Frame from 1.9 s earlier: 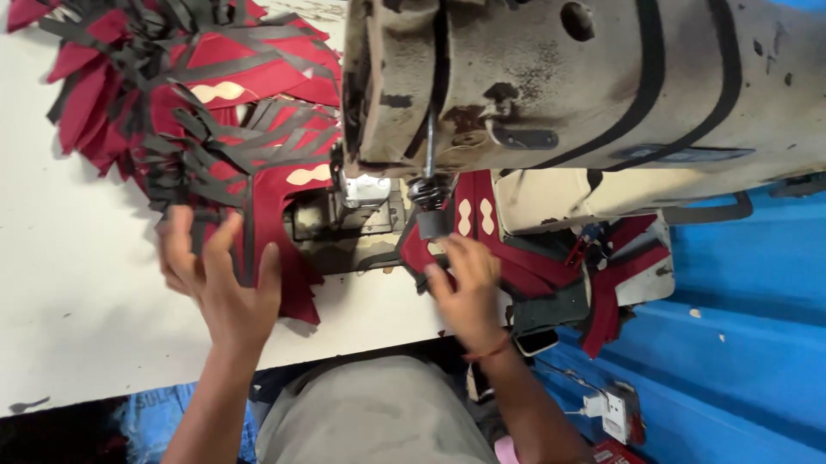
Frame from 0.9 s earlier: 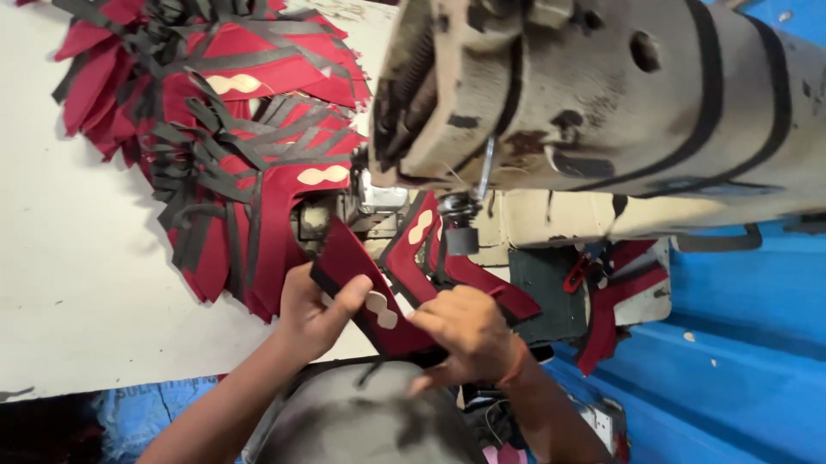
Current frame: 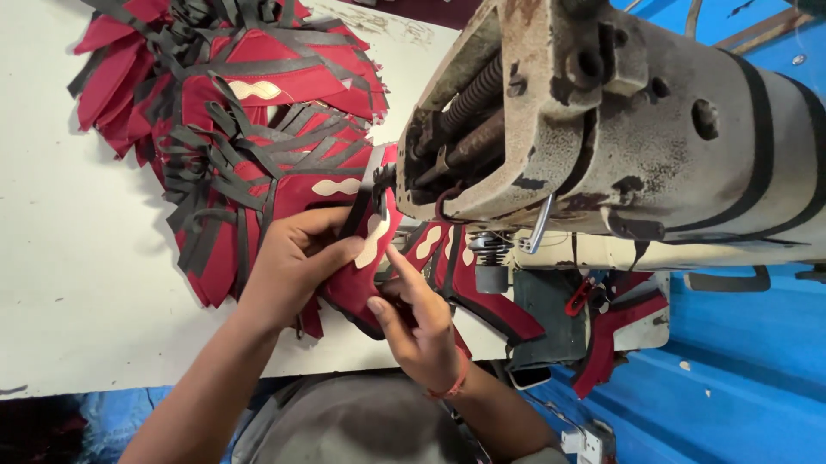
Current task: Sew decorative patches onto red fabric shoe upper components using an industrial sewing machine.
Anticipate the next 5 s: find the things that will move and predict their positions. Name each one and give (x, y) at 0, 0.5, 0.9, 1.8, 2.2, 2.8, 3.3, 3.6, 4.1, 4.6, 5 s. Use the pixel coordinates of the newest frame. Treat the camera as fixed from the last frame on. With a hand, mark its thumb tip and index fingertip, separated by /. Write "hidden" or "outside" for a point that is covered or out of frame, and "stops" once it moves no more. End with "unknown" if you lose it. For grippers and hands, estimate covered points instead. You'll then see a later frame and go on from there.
red shoe upper with cream patch: (357, 273) (347, 263) (368, 256) (366, 239) (386, 226) (388, 208) (386, 206) (361, 219) (372, 209) (370, 183) (370, 176)
left hand: (356, 243)/(369, 222) (347, 227)/(364, 210) (359, 237)/(370, 218) (367, 205)/(378, 185) (367, 208)/(363, 184) (358, 215)/(326, 159) (335, 154)/(357, 141) (313, 189)/(327, 211) (342, 226)/(356, 211) (368, 234)/(366, 204) (376, 225)/(362, 192)
right hand: (376, 302)/(394, 248) (357, 295)/(384, 236) (399, 282)/(399, 235) (392, 273)/(394, 231) (426, 237)/(406, 212) (402, 241)/(422, 205) (401, 247)/(428, 214) (423, 263)/(443, 241) (336, 309)/(341, 277) (399, 296)/(404, 246) (418, 277)/(410, 231)

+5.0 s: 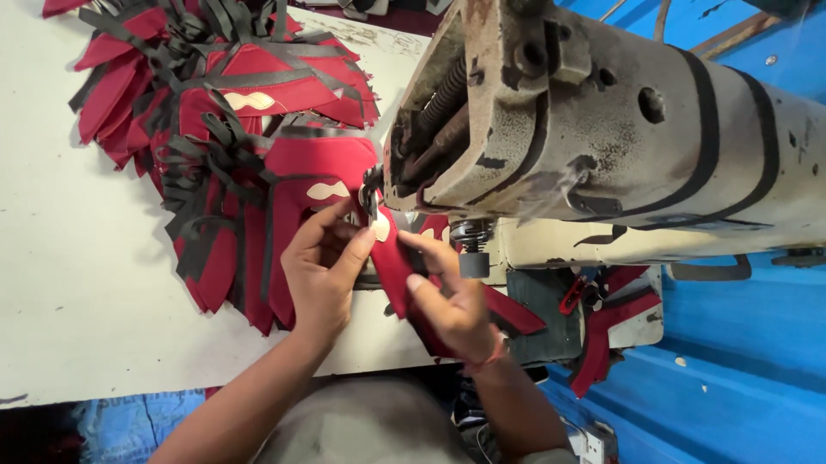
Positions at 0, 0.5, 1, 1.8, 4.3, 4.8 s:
red shoe upper with cream patch: (359, 187) (356, 185) (338, 171) (309, 176) (375, 276) (345, 277)
left hand: (366, 234)/(352, 202) (351, 209)/(362, 184) (351, 211)/(341, 194) (349, 218)/(334, 205) (384, 248)/(367, 178) (353, 232)/(345, 172)
right hand: (410, 284)/(400, 240) (363, 282)/(382, 231) (414, 252)/(396, 213) (428, 228)/(414, 218) (788, 259)/(793, 219) unknown

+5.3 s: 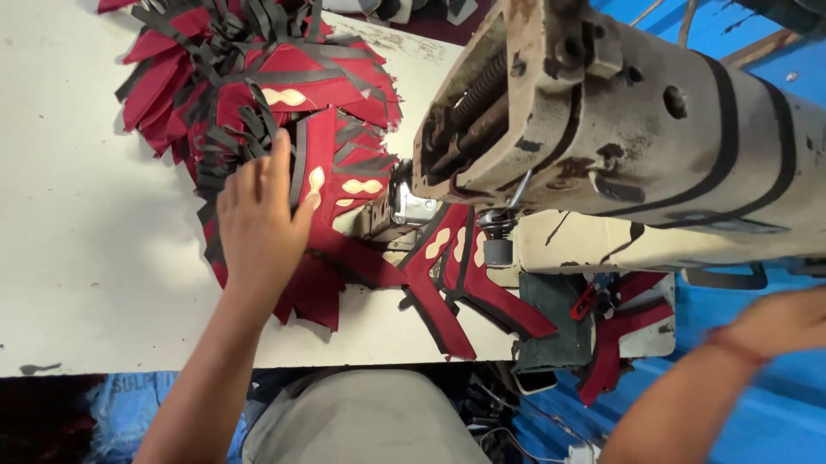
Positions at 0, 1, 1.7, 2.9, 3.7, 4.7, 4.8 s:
red shoe upper with cream patch: (316, 219) (358, 168) stops
red shoe upper with cream patch: (423, 264) (424, 280) (381, 245) (411, 224) (402, 221) (415, 192) (414, 194)
left hand: (316, 198)/(295, 148) (387, 253)/(382, 227) (380, 233)/(387, 209) (386, 233)/(382, 205) (381, 203)/(396, 183) (366, 213)/(348, 157) (360, 200)/(345, 149)
right hand: (737, 279)/(767, 266) (451, 304)/(452, 291) (383, 295)/(412, 239) (437, 270)/(420, 225) (399, 274)/(405, 230) (418, 235)/(449, 206) (418, 238)/(447, 209)

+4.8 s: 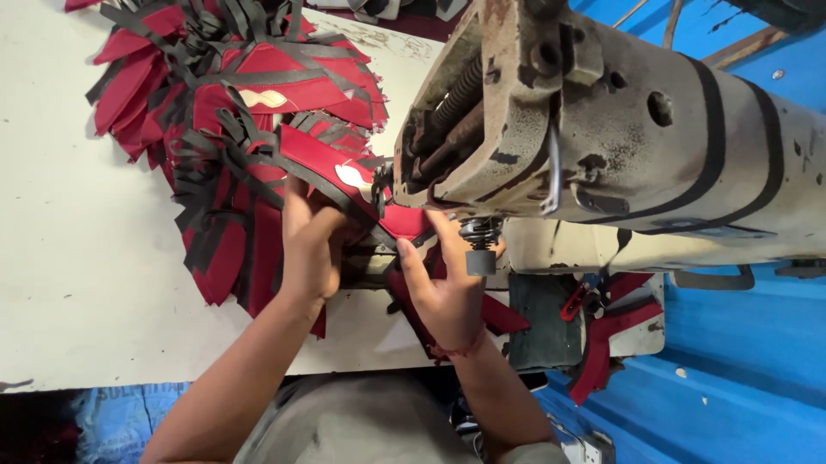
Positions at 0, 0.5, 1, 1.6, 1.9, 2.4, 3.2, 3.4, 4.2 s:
red shoe upper with cream patch: (383, 210) (368, 208) (378, 207) (371, 206) (371, 210) (365, 188) (375, 187) (371, 174) (336, 159)
left hand: (341, 206)/(325, 155) (355, 217)/(364, 202) (365, 216)/(369, 207) (349, 224)/(364, 203) (348, 225)/(361, 204) (367, 236)/(363, 213) (362, 201)/(375, 176) (362, 206)/(361, 179) (356, 205)/(342, 184)
right hand: (402, 243)/(430, 213) (671, 295)/(704, 288) (822, 296)/outside (496, 295)/(510, 278) (345, 312)/(367, 268) (417, 280)/(414, 240) (365, 277)/(389, 232) (393, 267)/(401, 221) (419, 242)/(412, 219)

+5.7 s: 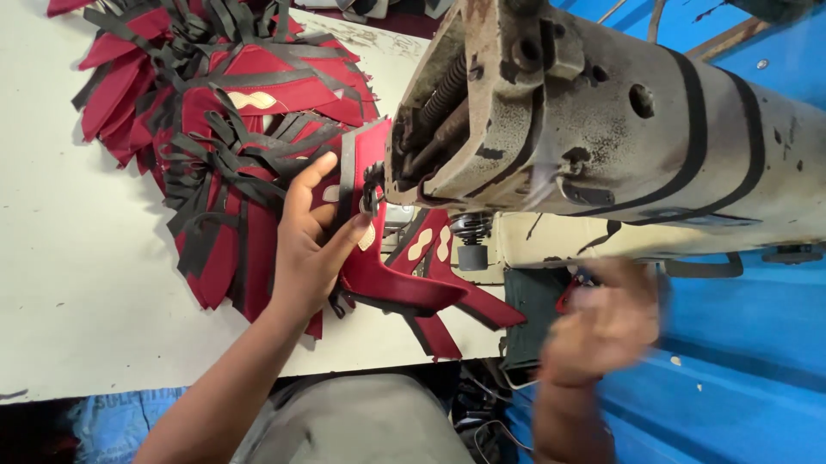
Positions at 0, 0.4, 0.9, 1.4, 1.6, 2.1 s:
red shoe upper with cream patch: (364, 260) (371, 254) (334, 235) (319, 198) (304, 205) (304, 205)
red shoe upper with cream patch: (412, 253) (412, 253) (412, 253) (412, 253) (412, 253) (430, 275)
left hand: (365, 219)/(331, 161) (372, 224)/(354, 161) (340, 199)/(349, 177) (313, 196)/(319, 168) (346, 257)/(352, 235) (401, 290)/(394, 252)

